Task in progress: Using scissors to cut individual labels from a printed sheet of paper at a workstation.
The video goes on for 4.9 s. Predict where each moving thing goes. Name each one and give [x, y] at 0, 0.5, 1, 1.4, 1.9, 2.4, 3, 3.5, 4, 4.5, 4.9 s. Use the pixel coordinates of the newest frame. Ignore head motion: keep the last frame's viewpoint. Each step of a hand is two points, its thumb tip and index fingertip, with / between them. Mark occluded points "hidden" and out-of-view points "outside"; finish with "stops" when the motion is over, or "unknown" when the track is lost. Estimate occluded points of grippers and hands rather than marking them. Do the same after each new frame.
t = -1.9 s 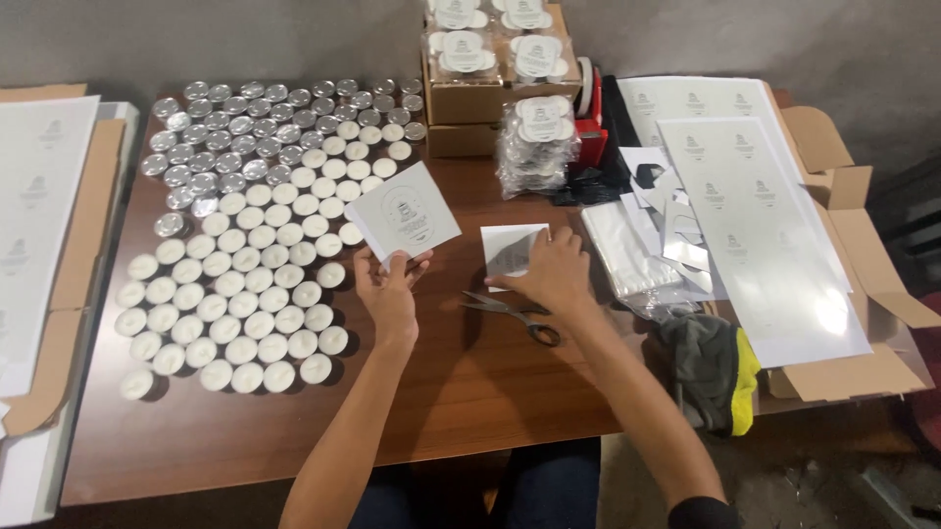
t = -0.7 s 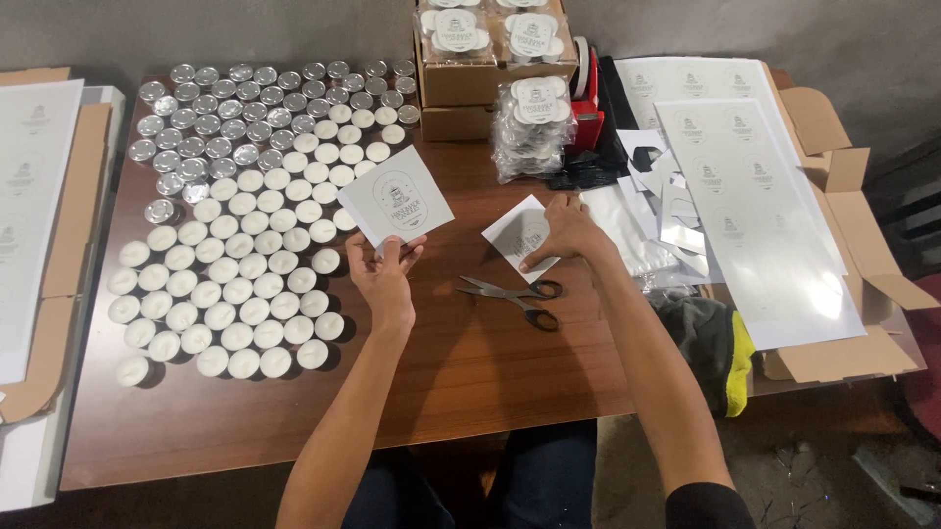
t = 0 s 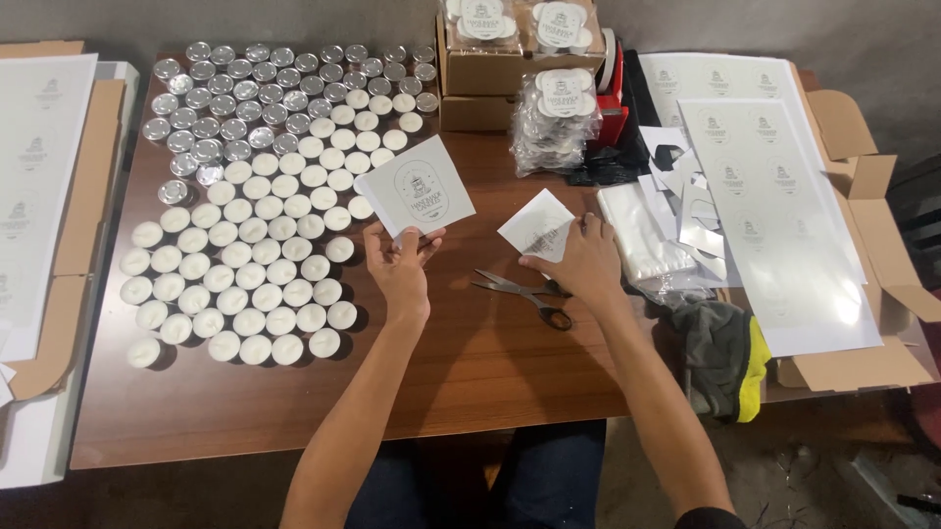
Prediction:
square printed label paper: [416, 190] [413, 190] [418, 191] [427, 193] [428, 195] [435, 202] [410, 201] [438, 211] [443, 215] [442, 218] [435, 224]
square printed label paper: [540, 228] [539, 232] [695, 186] [749, 216] [744, 223] stops
black-handled scissors: [526, 292] [526, 292] [526, 292] [526, 292] [526, 292] [531, 296] [480, 262] [480, 258] [485, 255] [484, 256] [478, 263]
left hand: [414, 230]/[395, 215] [412, 229]/[392, 215] [416, 231]/[396, 216] [423, 235]/[404, 221] [428, 237]/[408, 220] [441, 238]/[409, 211] [442, 225]/[418, 220] [478, 241]/[443, 218] [480, 244]/[448, 224] [478, 248]/[448, 216] [461, 233]/[433, 210]
right hand: [520, 264]/[578, 222] [530, 261]/[565, 226] [673, 220]/[742, 178] [729, 237]/[786, 214] [645, 280]/[663, 241] [563, 318]/[570, 295] [469, 293]/[473, 293] [462, 289]/[471, 295] [462, 282]/[470, 294] [463, 284]/[476, 297] [458, 292]/[477, 306]

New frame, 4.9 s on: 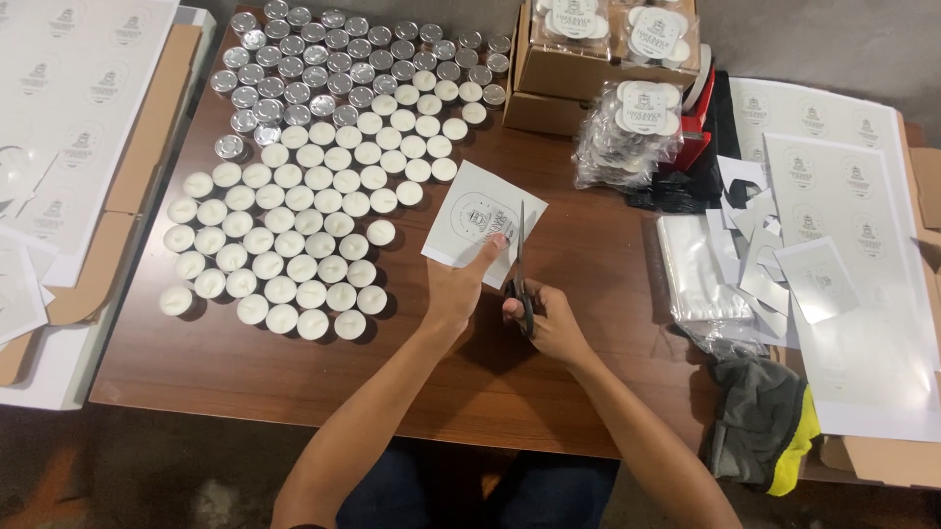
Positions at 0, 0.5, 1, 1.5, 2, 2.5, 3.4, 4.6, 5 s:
left hand: [509, 238]/[484, 208] [514, 244]/[488, 211] [516, 246]/[489, 215] [517, 246]/[491, 220] [516, 253]/[496, 223] [516, 257]/[498, 226] [512, 225]/[495, 212] [516, 251]/[504, 240] [517, 261]/[508, 250]
right hand: [494, 298]/[510, 315] [495, 299]/[509, 314] [499, 297]/[510, 312] [503, 296]/[516, 314] [509, 298]/[525, 318] [511, 300]/[528, 317] [512, 301]/[530, 316] [504, 308]/[526, 325] [505, 306]/[525, 325]

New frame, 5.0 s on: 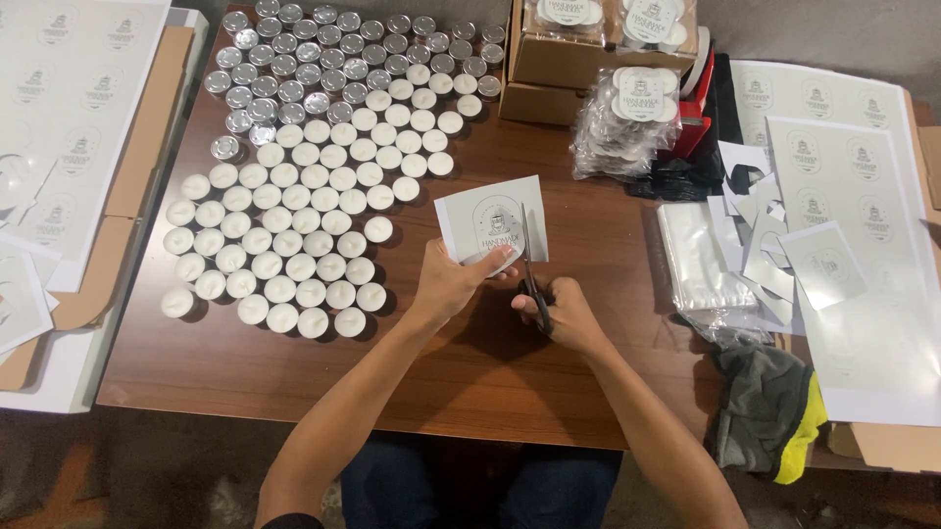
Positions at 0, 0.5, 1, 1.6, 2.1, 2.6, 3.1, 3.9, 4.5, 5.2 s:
square printed label paper: [494, 222] [499, 229] [503, 233] [504, 239] [500, 238] [493, 239] [507, 242] [502, 234] stops
left hand: [515, 254]/[506, 243] [520, 259]/[512, 249] [520, 265]/[512, 254] [514, 270]/[509, 259] [509, 270]/[505, 261] [496, 276]/[493, 268] [542, 282]/[534, 261] [519, 248]/[518, 250] [516, 250]/[514, 251] [516, 258]/[511, 258]

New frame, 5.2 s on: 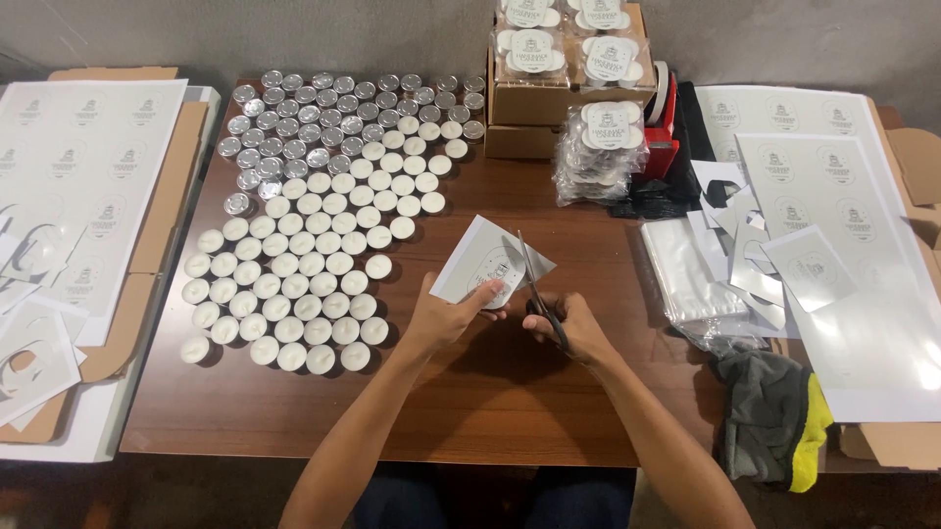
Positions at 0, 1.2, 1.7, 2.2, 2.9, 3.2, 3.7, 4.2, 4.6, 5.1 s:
square printed label paper: [491, 264] [483, 273] [478, 261] [475, 263] [475, 265] [476, 268] [475, 273] [477, 277] [486, 265] [487, 256]
black-handled scissors: [532, 289] [533, 297] [524, 301] stops
left hand: [504, 286]/[501, 287] [498, 295]/[496, 297] [505, 272]/[501, 270] [509, 278]/[499, 272] [505, 285]/[497, 280] [505, 289]/[497, 285] [496, 300]/[489, 295] [496, 305]/[488, 296] [480, 280]/[468, 279] [507, 275]/[505, 288]
right hand: [516, 320]/[536, 332] [520, 333]/[543, 338] [505, 325]/[526, 338] [507, 328]/[528, 340] [510, 332]/[533, 342] [510, 336]/[533, 343] [508, 345]/[534, 349] [510, 348]/[536, 349] [509, 338]/[531, 342] [503, 334]/[525, 341]

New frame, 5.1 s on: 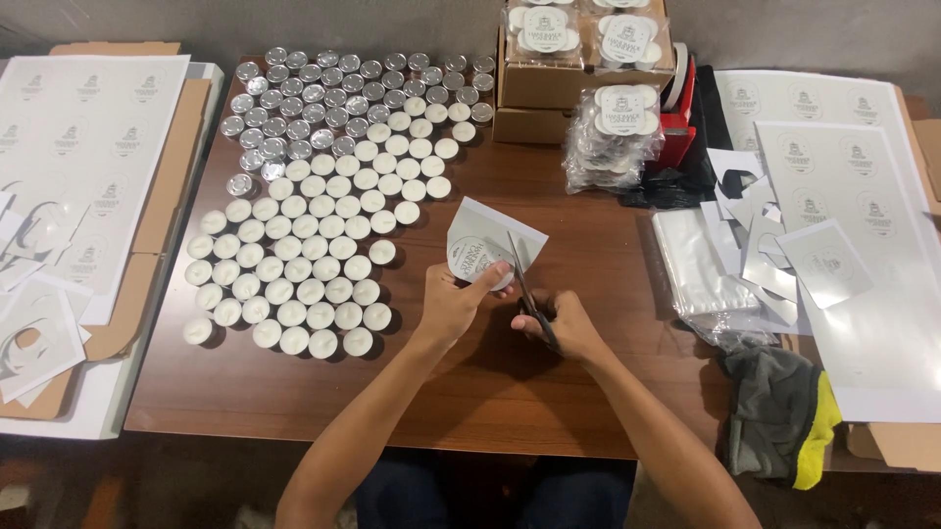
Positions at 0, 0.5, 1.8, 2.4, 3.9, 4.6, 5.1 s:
square printed label paper: [491, 244] [490, 249] [485, 258] [487, 263] [495, 259] [503, 264] [503, 266]
left hand: [512, 264]/[509, 277] [508, 271]/[502, 279] [495, 284]/[491, 288] [498, 292]/[493, 296] [505, 269]/[507, 280] [513, 274]/[516, 285] [511, 277]/[514, 289]

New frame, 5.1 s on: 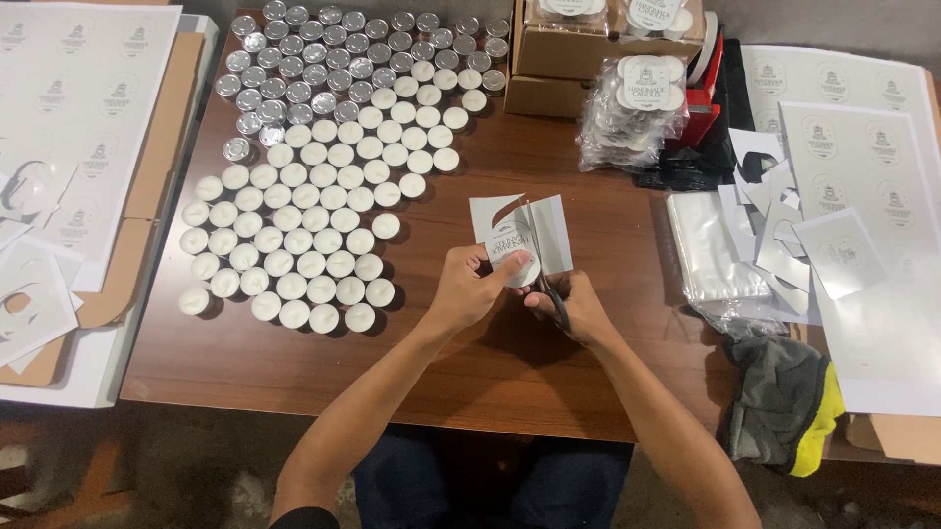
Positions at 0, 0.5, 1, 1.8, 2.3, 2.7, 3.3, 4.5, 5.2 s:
square printed label paper: [515, 242] [513, 241] [459, 214] [504, 247] [505, 251] [504, 258] [501, 263] [493, 276] [495, 279]
left hand: [522, 255]/[524, 267] [520, 252]/[522, 261] [462, 211]/[465, 221] [515, 255]/[518, 263] [512, 250]/[516, 262] [510, 250]/[516, 271] [511, 254]/[510, 275] [502, 271]/[495, 293] [507, 278]/[499, 297]
right hand: [517, 297]/[537, 310] [514, 298]/[536, 310] [522, 317]/[545, 333] [510, 307]/[536, 313] [520, 308]/[542, 311] [516, 311]/[544, 317] [524, 318]/[551, 320] [527, 330]/[555, 322] [526, 330]/[554, 324]

